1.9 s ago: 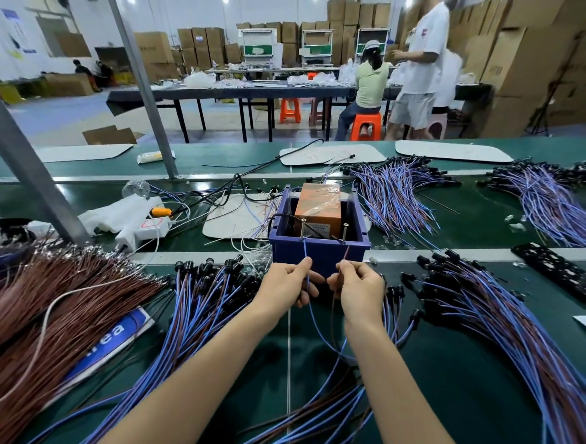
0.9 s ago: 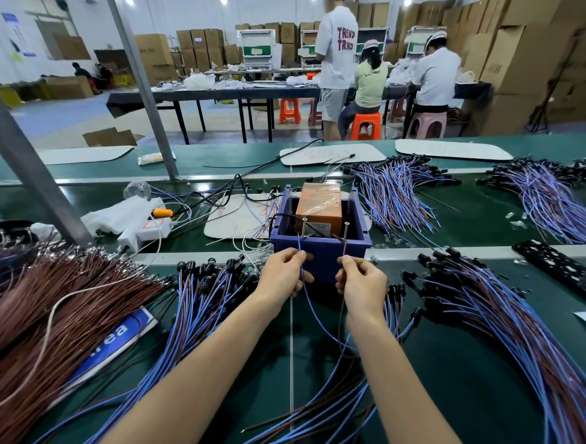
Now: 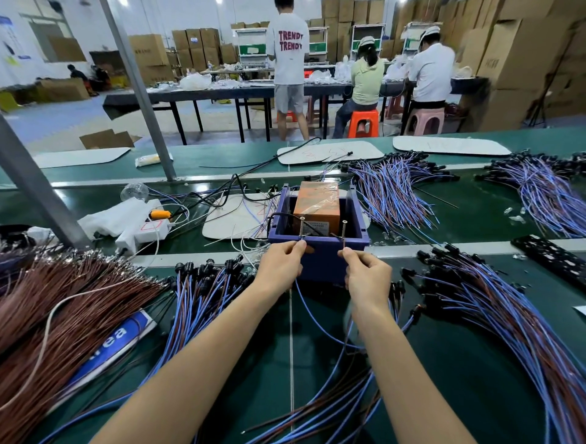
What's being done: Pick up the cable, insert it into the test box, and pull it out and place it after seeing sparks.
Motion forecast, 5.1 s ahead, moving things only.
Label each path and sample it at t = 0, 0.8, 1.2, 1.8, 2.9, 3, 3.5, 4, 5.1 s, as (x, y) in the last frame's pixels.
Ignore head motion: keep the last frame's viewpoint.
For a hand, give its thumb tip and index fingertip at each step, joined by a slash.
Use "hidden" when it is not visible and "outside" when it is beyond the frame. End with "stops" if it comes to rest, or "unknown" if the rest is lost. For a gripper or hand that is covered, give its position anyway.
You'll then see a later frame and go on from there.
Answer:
blue and brown cable with black socket: (342, 343) (337, 355) (315, 352) (308, 385) (314, 374) stops
blue and brown cable with black socket: hidden hidden hidden hidden (217, 340) (231, 320) (367, 298) (350, 303) (326, 331)
left hand: (301, 238)/(314, 250) (316, 255)/(328, 262) (256, 280)/(268, 287) (237, 334)/(247, 322) (261, 266)/(256, 267) (273, 254)/(263, 256) (267, 350)/(314, 344) (295, 266)/(334, 249) (303, 252)/(311, 259)
right hand: (344, 249)/(335, 252) (322, 266)/(315, 276) (338, 397)/(329, 371) (384, 350)/(378, 330) (272, 299)/(243, 331) (262, 287)/(226, 328) (413, 238)/(399, 231) (383, 213)/(362, 225) (353, 273)/(340, 272)

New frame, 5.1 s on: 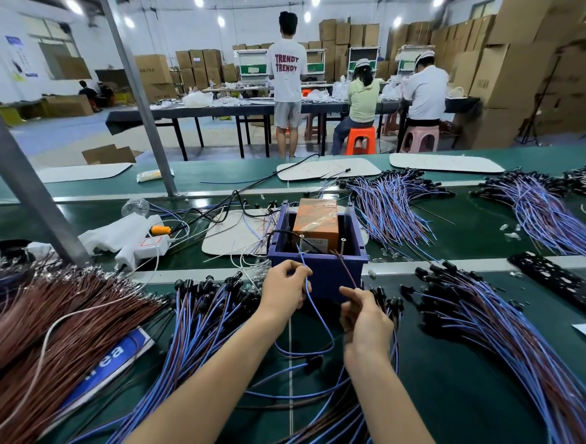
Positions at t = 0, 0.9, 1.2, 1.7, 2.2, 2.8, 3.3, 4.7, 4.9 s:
blue and brown cable with black socket: (325, 350) (337, 350) (337, 350) (338, 349) (338, 349) (339, 344) (295, 250) (314, 397) (314, 397)
blue and brown cable with black socket: (245, 389) (245, 389) (245, 389) (245, 389) (245, 389) (245, 389) (245, 389) (306, 336) (317, 322)
left hand: (303, 270)/(310, 276) (303, 283)/(309, 290) (303, 282)/(309, 288) (303, 282)/(309, 290) (303, 282)/(309, 289) (318, 282)/(321, 282) (232, 211)/(242, 201) (310, 331)/(309, 336) (291, 332)/(297, 325)
right hand: (352, 291)/(339, 290) (360, 300)/(349, 298) (358, 297)/(346, 297) (346, 300)/(337, 303) (343, 302)/(334, 306) (337, 297)/(320, 300) (350, 283)/(339, 274) (309, 346)/(297, 324) (332, 317)/(326, 317)

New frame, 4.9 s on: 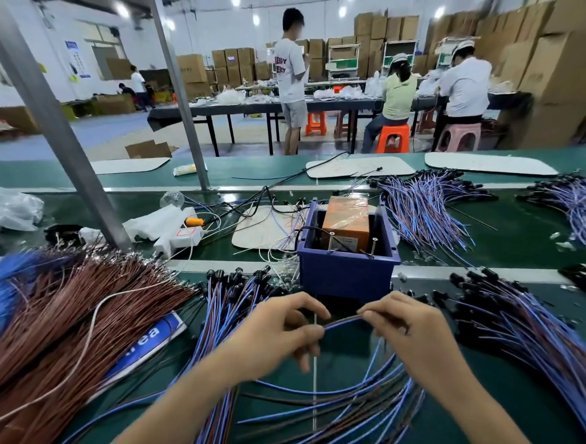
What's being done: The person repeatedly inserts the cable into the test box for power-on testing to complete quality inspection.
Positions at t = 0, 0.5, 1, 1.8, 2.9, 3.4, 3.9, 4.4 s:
blue and brown cable with black socket: (346, 320) (350, 304) (334, 353) (337, 362) (341, 365) (344, 366) (344, 367) (335, 321)
left hand: (319, 327)/(325, 321) (297, 296)/(326, 301) (339, 278)/(347, 288) (327, 280)/(332, 292) (328, 288)/(331, 301) (328, 285)/(332, 292) (337, 279)/(341, 288) (273, 266)/(289, 270)
right hand: (361, 317)/(355, 316) (356, 319)/(341, 295) (340, 291)/(330, 303) (350, 301)/(342, 313) (351, 303)/(342, 308) (350, 300)/(341, 303) (349, 302)/(340, 305) (364, 365)/(368, 376)

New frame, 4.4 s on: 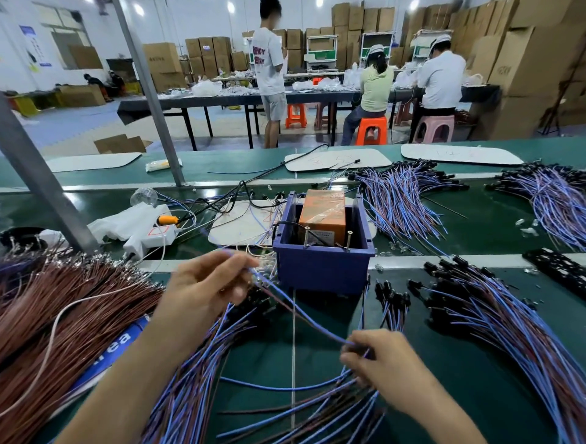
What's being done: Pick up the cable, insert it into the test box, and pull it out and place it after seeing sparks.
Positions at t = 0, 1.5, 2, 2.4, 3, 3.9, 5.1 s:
blue and brown cable with black socket: hidden hidden hidden (203, 351) (407, 261) (349, 368) (313, 350)
small bundle of blue and brown cables: (357, 398) (377, 383) (398, 399) (430, 379) stops
left hand: (242, 264)/(260, 267) (383, 366)/(394, 342) (244, 302)/(234, 290) (247, 288)/(249, 285) (339, 358)/(362, 337) (338, 301)/(348, 292) (301, 252)/(310, 261)
right hand: (341, 357)/(345, 367) (360, 294)/(365, 292) (361, 305)/(359, 298) (314, 294)/(300, 329) (446, 168)/(423, 161) (340, 308)/(339, 302) (356, 250)/(357, 257)

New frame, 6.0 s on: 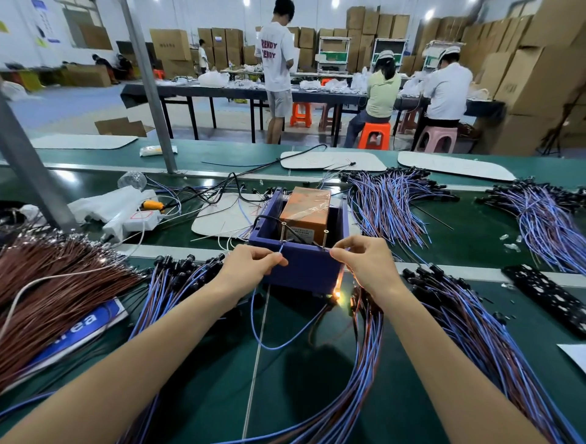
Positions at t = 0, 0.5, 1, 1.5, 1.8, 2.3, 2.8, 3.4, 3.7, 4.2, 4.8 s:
blue and brown cable with black socket: (273, 346) (292, 330) (279, 308) (321, 360) (316, 364) stops
blue and brown cable with black socket: hidden hidden hidden hidden (158, 352) (237, 305) (407, 232) (319, 334) (322, 341) (325, 350) (322, 335)
left hand: (281, 251)/(289, 261) (261, 255)/(273, 257) (168, 301)/(172, 303) (206, 319)/(212, 303) (201, 306)/(205, 296) (306, 327)/(322, 325) (322, 353)/(352, 326) (315, 287)/(321, 290) (311, 290)/(316, 297) (304, 282)/(311, 298) (288, 263)/(295, 276)
right hand: (330, 251)/(331, 252) (270, 325)/(278, 315) (346, 319)/(341, 321) (359, 319)/(343, 318) (334, 327)/(317, 330) (370, 284)/(383, 296) (432, 180)/(424, 173) (317, 296)/(305, 279) (310, 267)/(307, 271) (324, 263)/(320, 266) (330, 260)/(324, 263)

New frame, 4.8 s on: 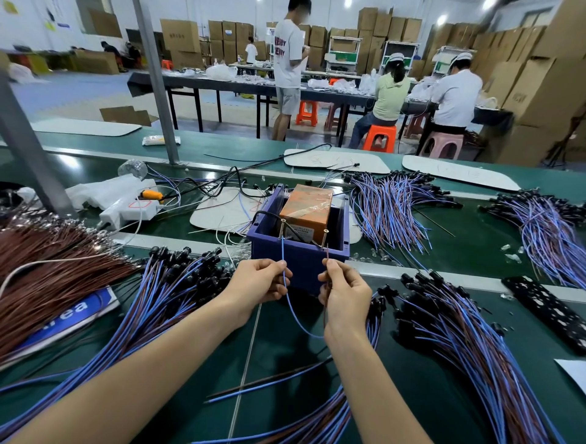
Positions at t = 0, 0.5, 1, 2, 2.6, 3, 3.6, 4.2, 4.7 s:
blue and brown cable with black socket: (316, 336) (314, 337) (317, 341) (311, 377) hidden hidden hidden hidden hidden
blue and brown cable with black socket: hidden hidden hidden (154, 339) (206, 255) (341, 234) (331, 266) (323, 282) (328, 268)
left hand: (285, 261)/(291, 275) (280, 267)/(285, 280) (287, 277)/(297, 279) (203, 307)/(210, 289) (271, 220)/(287, 212) (317, 289)/(339, 286) (308, 245)/(315, 213) (298, 243)/(314, 250) (257, 202)/(260, 174)
right hand: (328, 261)/(321, 263) (323, 262)/(317, 265) (302, 269)/(301, 275) (279, 380)/(282, 379) (279, 255)/(234, 298) (378, 184)/(352, 182) (319, 255)/(309, 253) (310, 286)/(302, 284) (323, 276)/(314, 275)

